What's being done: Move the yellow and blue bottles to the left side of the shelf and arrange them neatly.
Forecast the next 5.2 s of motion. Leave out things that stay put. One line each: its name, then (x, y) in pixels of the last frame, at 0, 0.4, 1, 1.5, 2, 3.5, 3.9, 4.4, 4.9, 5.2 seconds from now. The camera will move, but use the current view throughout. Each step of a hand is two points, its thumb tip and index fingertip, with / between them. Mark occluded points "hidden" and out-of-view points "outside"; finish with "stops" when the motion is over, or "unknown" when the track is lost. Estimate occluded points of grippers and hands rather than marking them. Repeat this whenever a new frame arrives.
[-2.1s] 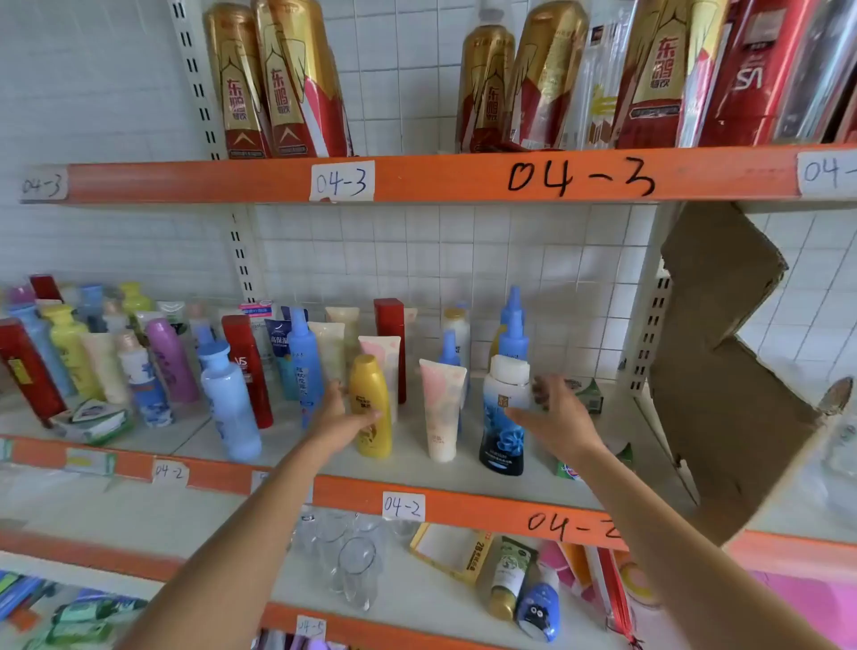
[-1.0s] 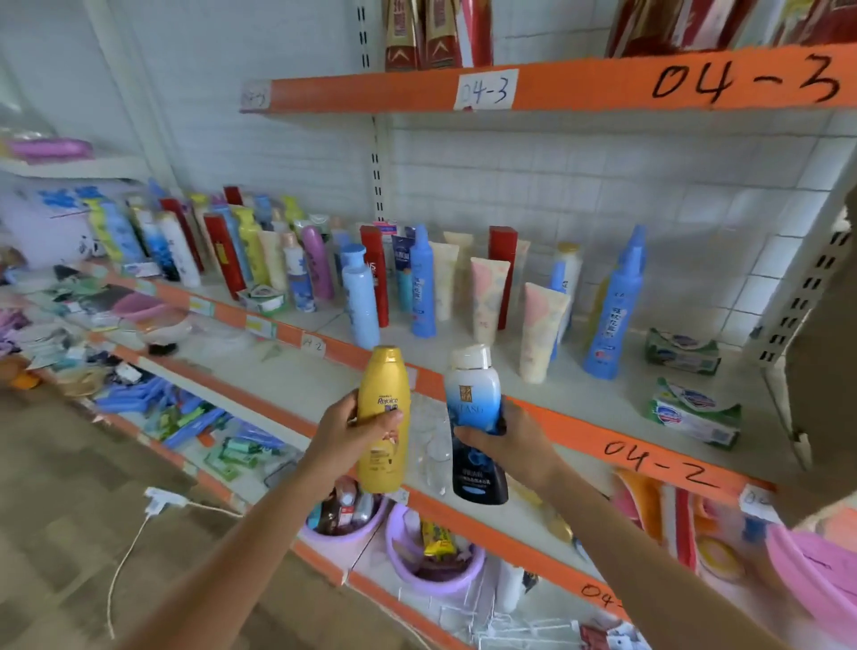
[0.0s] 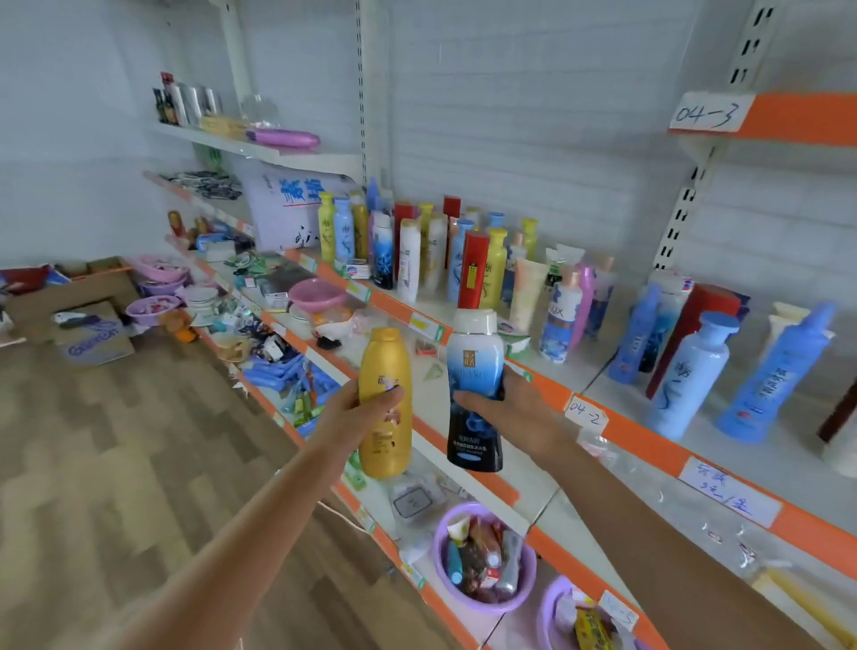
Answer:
yellow shampoo bottle: (386, 403) (349, 343) (292, 288) (296, 254) (296, 240) (318, 234) (320, 238) (317, 240) (323, 227) (330, 230)
blue and black bottle with white cap: (475, 391) (420, 330) (346, 297) (334, 257) (325, 238) (371, 251) stops
left hand: (406, 395)/(399, 384) (361, 333)/(360, 326) (297, 280)/(299, 279) (300, 246)/(303, 246) (299, 233)/(303, 231) (322, 232)/(324, 224) (323, 235)/(327, 228) (317, 236)/(325, 232) (320, 224)/(327, 219) (334, 193)/(340, 182)
right hand: (457, 393)/(469, 373) (405, 332)/(414, 321) (332, 298)/(347, 289) (322, 256)/(334, 250) (315, 237)/(327, 233) (363, 254)/(387, 244) (368, 260)/(390, 255) (348, 235)/(354, 238) (314, 213)/(337, 209) (325, 214)/(346, 213)

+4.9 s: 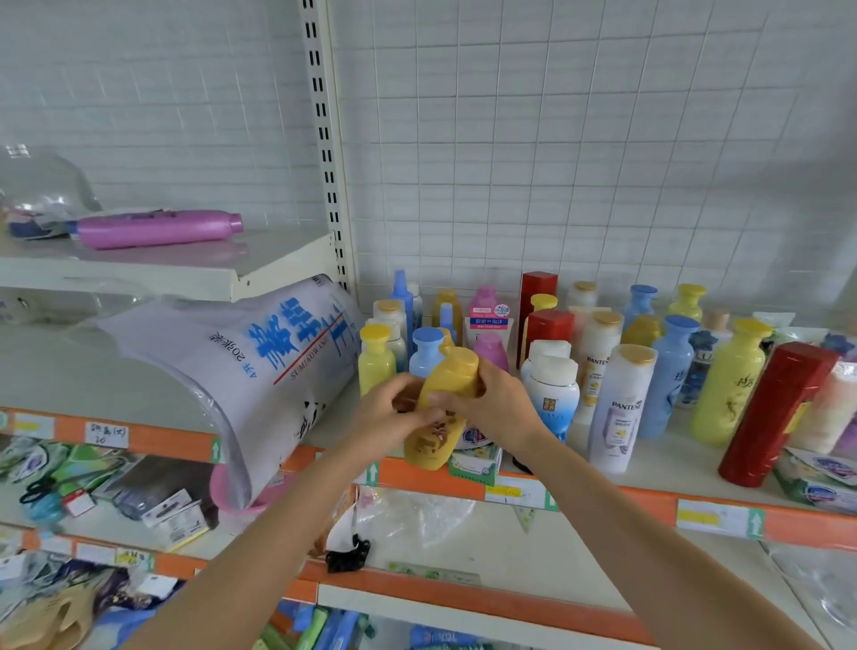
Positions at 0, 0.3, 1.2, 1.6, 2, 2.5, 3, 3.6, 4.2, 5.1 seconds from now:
yellow shampoo bottle: (442, 409) (461, 409) (446, 400) (429, 392) (434, 391) (431, 395) (431, 395) (431, 395) hidden hidden
light blue bottle with flared cap: (426, 359) (427, 387) (372, 406) (367, 429) (396, 423) (509, 437) (567, 471) (628, 520) outside outside
green and white soap box: (477, 456) (477, 456) (477, 456) (477, 456) (477, 456) (477, 456) (478, 449) (519, 516) outside outside
left hand: (447, 408)/(440, 389) (433, 331)/(421, 304) (390, 340)/(385, 312) (377, 378)/(372, 348) (410, 366)/(406, 337) (486, 388)/(480, 364) (479, 441)/(466, 453) (510, 529)/(511, 514) outside outside
right hand: (429, 391)/(449, 360) (452, 385)/(471, 362) (435, 374)/(455, 359) (410, 387)/(439, 354) (446, 392)/(448, 359) (482, 445)/(500, 407) (536, 474)/(559, 431) (600, 522)/(625, 481) outside outside

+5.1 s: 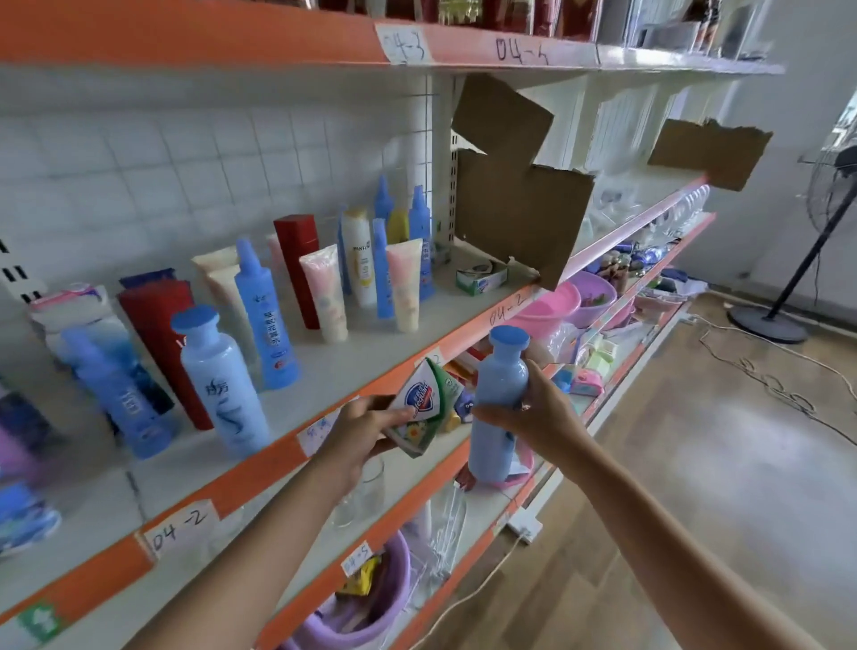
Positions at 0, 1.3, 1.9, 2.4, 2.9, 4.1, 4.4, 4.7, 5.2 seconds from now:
light blue bottle with flared cap: (498, 406) (459, 257) (460, 253) (461, 257) (464, 255) (467, 256) (471, 259) (442, 274) (359, 312)
green and white soap box: (422, 406) (452, 312) (496, 288) (497, 240) (452, 254) (455, 261) stops
left hand: (416, 413)/(418, 403) (453, 315)/(441, 314) (490, 290)/(484, 287) (473, 271)/(443, 270) (472, 267)/(446, 249) (466, 289)/(456, 283) (443, 315)/(429, 310) (440, 318)/(405, 310) (375, 336)/(342, 338)
right hand: (475, 409)/(494, 370) (448, 265)/(447, 248) (487, 270)/(481, 272) (499, 236)/(500, 231) (456, 242)/(460, 249) (464, 274)/(452, 258) (463, 277)/(456, 262) (438, 296)/(424, 278) (357, 339)/(359, 316)

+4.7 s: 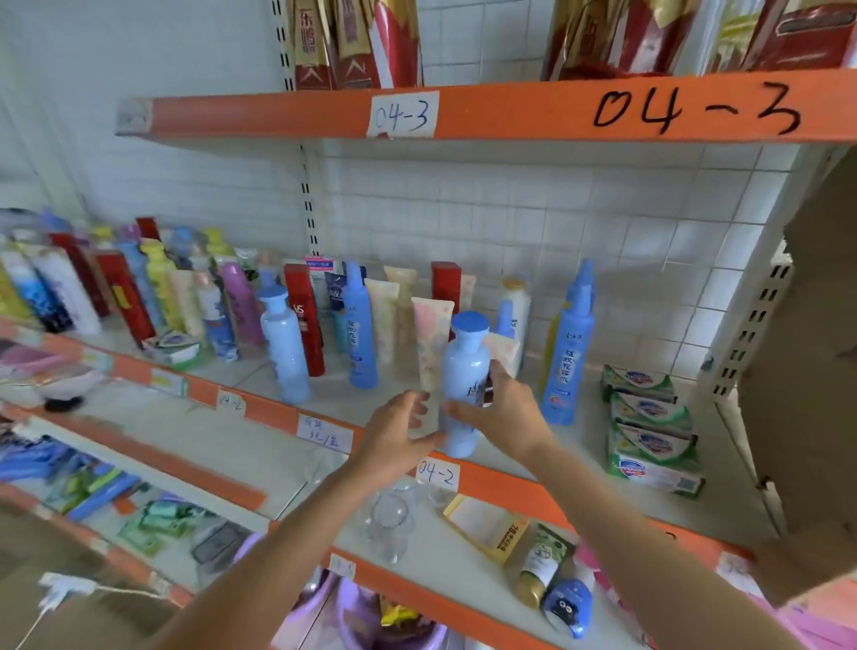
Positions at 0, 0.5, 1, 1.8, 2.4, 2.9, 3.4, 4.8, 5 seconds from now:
light blue bottle with flared cap: (463, 385) (380, 362) (366, 358) (279, 335) (76, 355) (24, 328) (87, 292) (105, 267) (105, 267)
light blue bottle with flared cap: (284, 346) (284, 346) (272, 333) (191, 333) outside outside (8, 305) (57, 290) (74, 293)
left hand: (448, 432)/(430, 395) (395, 396)/(379, 377) (299, 375)/(286, 369) (222, 347)/(197, 342) (26, 371)/(6, 367) outside (6, 314)/(28, 310) (56, 307)/(79, 296) (74, 316)/(86, 300)
right hand: (446, 405)/(472, 380) (366, 383)/(391, 368) (357, 375)/(384, 363) (263, 351)/(296, 330) (69, 373)/(102, 352) (10, 343)/(54, 325) (88, 306)/(103, 298) (12, 258)/(62, 245) (49, 261)/(68, 245)

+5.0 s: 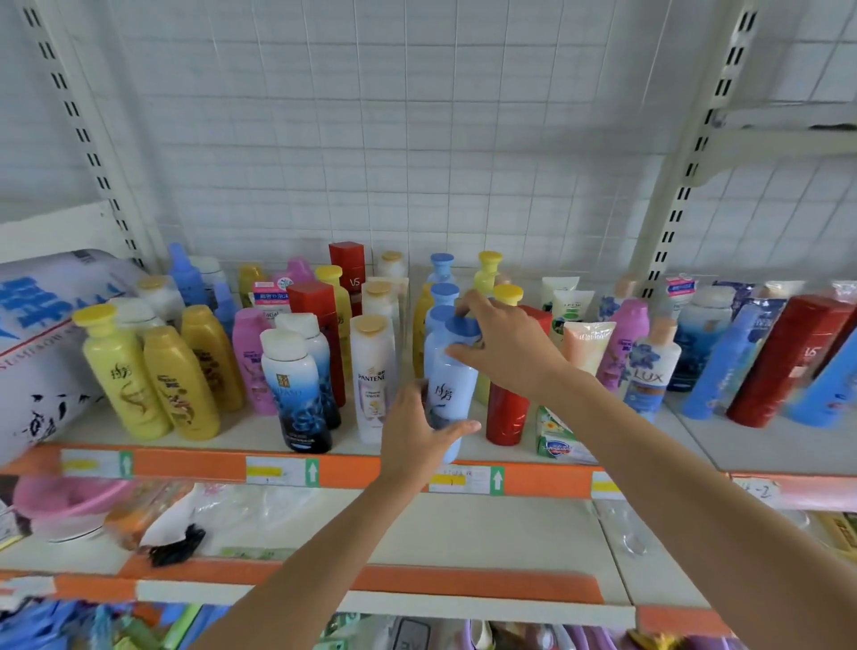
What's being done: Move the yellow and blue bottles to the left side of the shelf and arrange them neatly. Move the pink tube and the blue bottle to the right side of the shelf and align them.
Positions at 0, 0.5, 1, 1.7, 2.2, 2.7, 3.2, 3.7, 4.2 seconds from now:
light blue bottle with flared cap: (451, 386) (436, 385) (433, 395) stops
yellow shampoo bottle: (422, 322) (422, 322) (422, 322) (422, 322) (415, 285) (428, 249) (387, 203) (220, 245) (185, 374)
pink and cream tube: (390, 284) (390, 284) (390, 284) (390, 284) (396, 286) (382, 268) (297, 170) (92, 180) (27, 233)
left hand: (482, 424)/(440, 392) (455, 421)/(422, 400) (421, 318)/(414, 306) (348, 256)/(354, 252) (396, 285)/(381, 290) (383, 271)/(371, 264) (284, 142)/(274, 146) (65, 137)/(39, 136) (34, 195)/(19, 181)
right hand: (449, 343)/(460, 311) (433, 350)/(435, 318) (467, 308)/(453, 296) (419, 292)/(423, 286) (424, 273)/(430, 265) (445, 233)/(450, 224) (415, 179)/(418, 171) (241, 203)/(247, 193) (193, 352)/(205, 341)

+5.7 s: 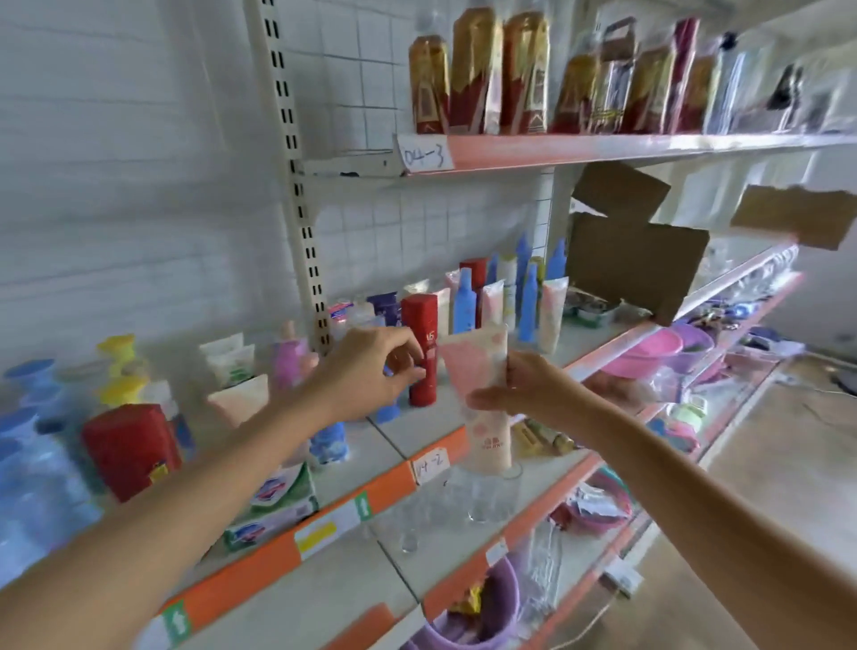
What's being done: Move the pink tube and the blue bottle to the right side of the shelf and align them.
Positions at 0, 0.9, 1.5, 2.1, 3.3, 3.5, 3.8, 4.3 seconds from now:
pink and cream tube: (482, 398) (510, 331) stops
tall blue spray bottle: (463, 304) (463, 304) (459, 327) (544, 277) (578, 288) stops
left hand: (421, 373)/(418, 363) (487, 351)/(481, 356) (475, 356)/(454, 353) (563, 313)/(536, 303) (561, 333)/(541, 324) (560, 334)/(544, 325) (561, 333)/(541, 324) (562, 341)/(548, 336)
right hand: (468, 402)/(468, 385) (504, 334)/(502, 323) (515, 345)/(518, 340) (536, 307)/(528, 301) (568, 310)/(573, 301) (568, 313)/(572, 303) (570, 315)/(572, 302) (564, 332)/(555, 320)

